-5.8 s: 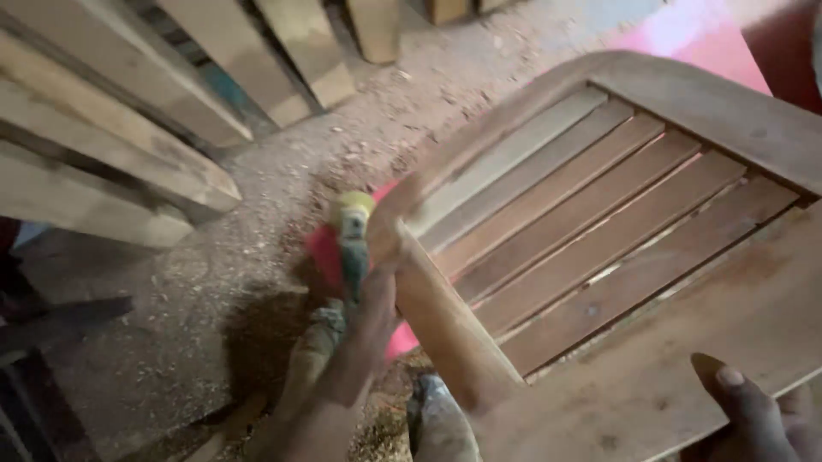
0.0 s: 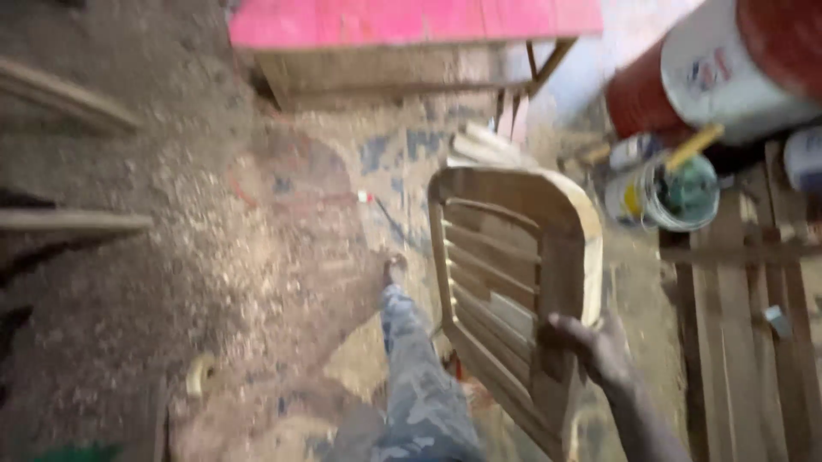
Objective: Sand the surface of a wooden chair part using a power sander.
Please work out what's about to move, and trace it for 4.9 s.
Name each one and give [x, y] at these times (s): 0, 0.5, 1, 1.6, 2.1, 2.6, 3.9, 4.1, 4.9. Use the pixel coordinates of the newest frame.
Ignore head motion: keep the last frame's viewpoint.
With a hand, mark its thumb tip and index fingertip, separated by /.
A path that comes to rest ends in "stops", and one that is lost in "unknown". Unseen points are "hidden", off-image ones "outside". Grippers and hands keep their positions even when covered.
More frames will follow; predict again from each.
pale slatted wooden chair back with mortise holes: [507, 295] outside [573, 44] outside [382, 13] stops
angle grinder with yellow sanding disc: hidden outside outside outside outside outside [282, 61] [296, 66] [249, 67]
right hand: [560, 319]/[559, 315] outside outside/[652, 3] outside outside [198, 11]/[240, 41] [244, 17]/[280, 70] [260, 27]/[290, 80] [210, 11]/[238, 67]

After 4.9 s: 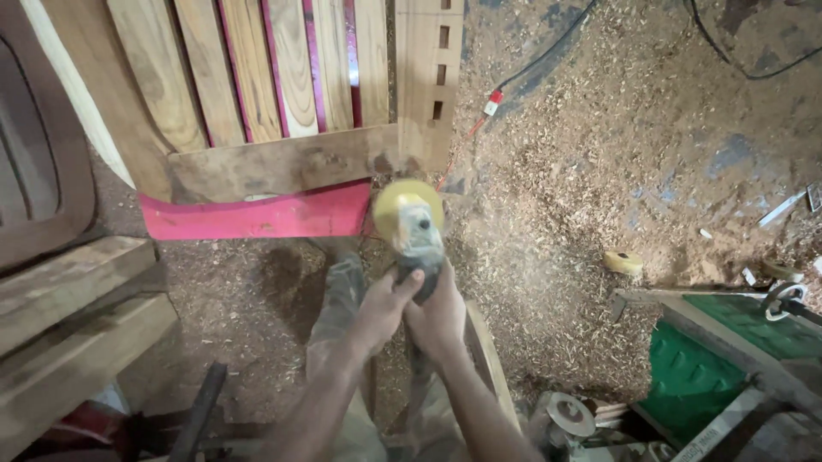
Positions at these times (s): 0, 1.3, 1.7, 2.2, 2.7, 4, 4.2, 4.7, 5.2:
angle grinder with yellow sanding disc: [416, 239] [354, 202] [365, 204] [295, 220] [146, 251] [222, 282] [269, 250] [151, 236] [152, 228]
left hand: [413, 268]/[409, 271] [363, 241]/[359, 233] [373, 244]/[365, 235] [318, 253]/[323, 244] [195, 267]/[222, 257] [190, 296]/[162, 282] [152, 218]/[94, 182] [202, 264]/[234, 268] [200, 254]/[225, 253]
right hand: [404, 292]/[439, 256] [349, 248]/[389, 212] [356, 250]/[392, 216] [309, 266]/[340, 217] [195, 287]/[210, 232] [253, 321]/[283, 274] [297, 284]/[326, 248] [197, 274]/[230, 223] [187, 273]/[221, 213]

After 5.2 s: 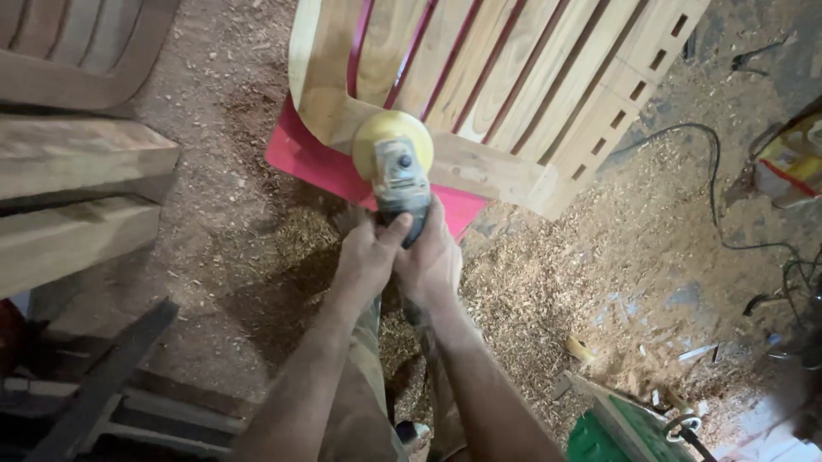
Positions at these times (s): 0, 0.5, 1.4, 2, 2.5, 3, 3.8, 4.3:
angle grinder with yellow sanding disc: [401, 180] [483, 207] [565, 207] [384, 172] [490, 197] [594, 220] [426, 177] [441, 188]
left hand: [405, 218]/[395, 221] [488, 243]/[467, 240] [570, 242]/[546, 245] [390, 210]/[382, 205] [494, 232]/[483, 227] [598, 248]/[574, 246] [431, 216]/[419, 216] [448, 225]/[438, 221]
right hand: [384, 228]/[434, 190] [459, 249]/[506, 220] [548, 243]/[584, 224] [385, 217]/[412, 182] [474, 238]/[512, 211] [572, 254]/[598, 245] [416, 226]/[460, 191] [430, 231]/[471, 199]

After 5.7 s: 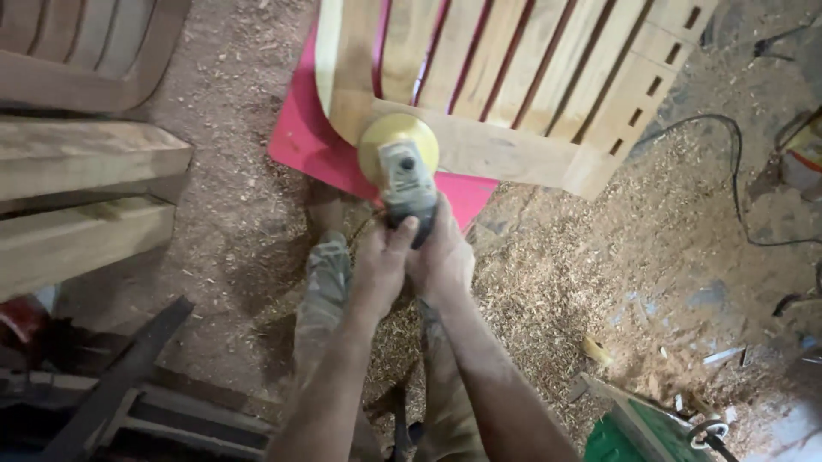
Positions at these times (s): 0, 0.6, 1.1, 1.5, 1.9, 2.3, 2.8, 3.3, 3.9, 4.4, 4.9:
angle grinder with yellow sanding disc: [406, 182] [453, 204] [571, 228] [674, 290] [637, 267] [570, 213] [552, 200] [426, 163] [439, 156] [522, 181] [599, 199]
left hand: [416, 220]/[418, 214] [460, 241]/[448, 233] [572, 260]/[549, 242] [629, 229]/[612, 175] [598, 295]/[585, 251] [582, 253]/[562, 246] [567, 239]/[543, 222] [444, 203]/[432, 194] [454, 197]/[429, 190] [535, 224]/[505, 208] [614, 239]/[578, 226]
right hand: [397, 235]/[442, 190] [441, 245]/[483, 211] [547, 261]/[582, 245] [643, 297]/[669, 303] [603, 284]/[634, 288] [545, 254]/[575, 236] [537, 236]/[570, 220] [421, 207]/[457, 177] [437, 200]/[473, 168] [505, 224]/[544, 201] [571, 235]/[604, 226]

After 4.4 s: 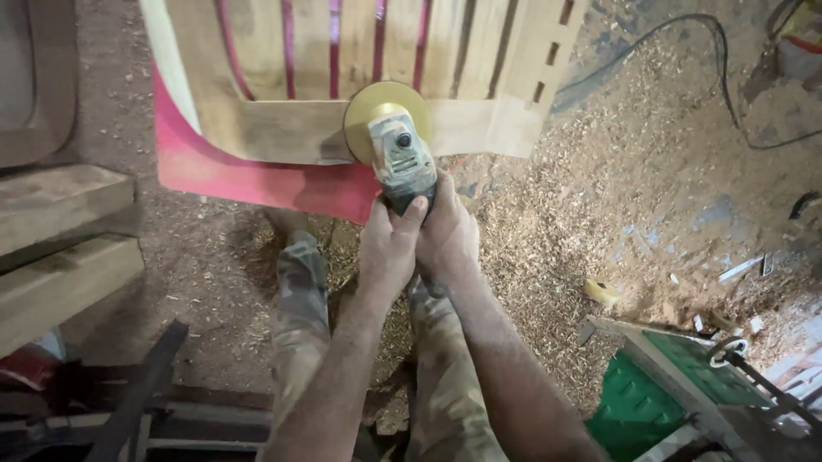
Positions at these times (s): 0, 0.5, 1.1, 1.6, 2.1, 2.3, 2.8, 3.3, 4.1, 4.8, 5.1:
pale slatted wooden chair back with mortise holes: [360, 54] [360, 54] [360, 54] [360, 54] [360, 54] [360, 54] [360, 54] [360, 54] [367, 33] [233, 27] hidden
angle grinder with yellow sanding disc: [401, 157] [495, 155] [482, 143] [392, 143] [307, 145] [248, 140] [378, 162] [478, 166] [672, 230] [640, 226] [624, 269]
left hand: [421, 202]/[398, 188] [512, 199]/[482, 189] [489, 191]/[454, 188] [397, 192]/[371, 179] [321, 200]/[301, 192] [278, 196]/[263, 191] [397, 206]/[380, 198] [496, 209]/[464, 189] [490, 110]/[473, 112] [118, 82]/[100, 103] unknown
right hand: [390, 209]/[434, 172] [473, 202]/[513, 182] [466, 188]/[491, 180] [367, 190]/[416, 176] [283, 202]/[340, 168] [256, 196]/[307, 158] [375, 212]/[413, 175] [466, 212]/[507, 183] [639, 238]/[668, 237] [607, 240]/[636, 234] [587, 276]/[616, 272]

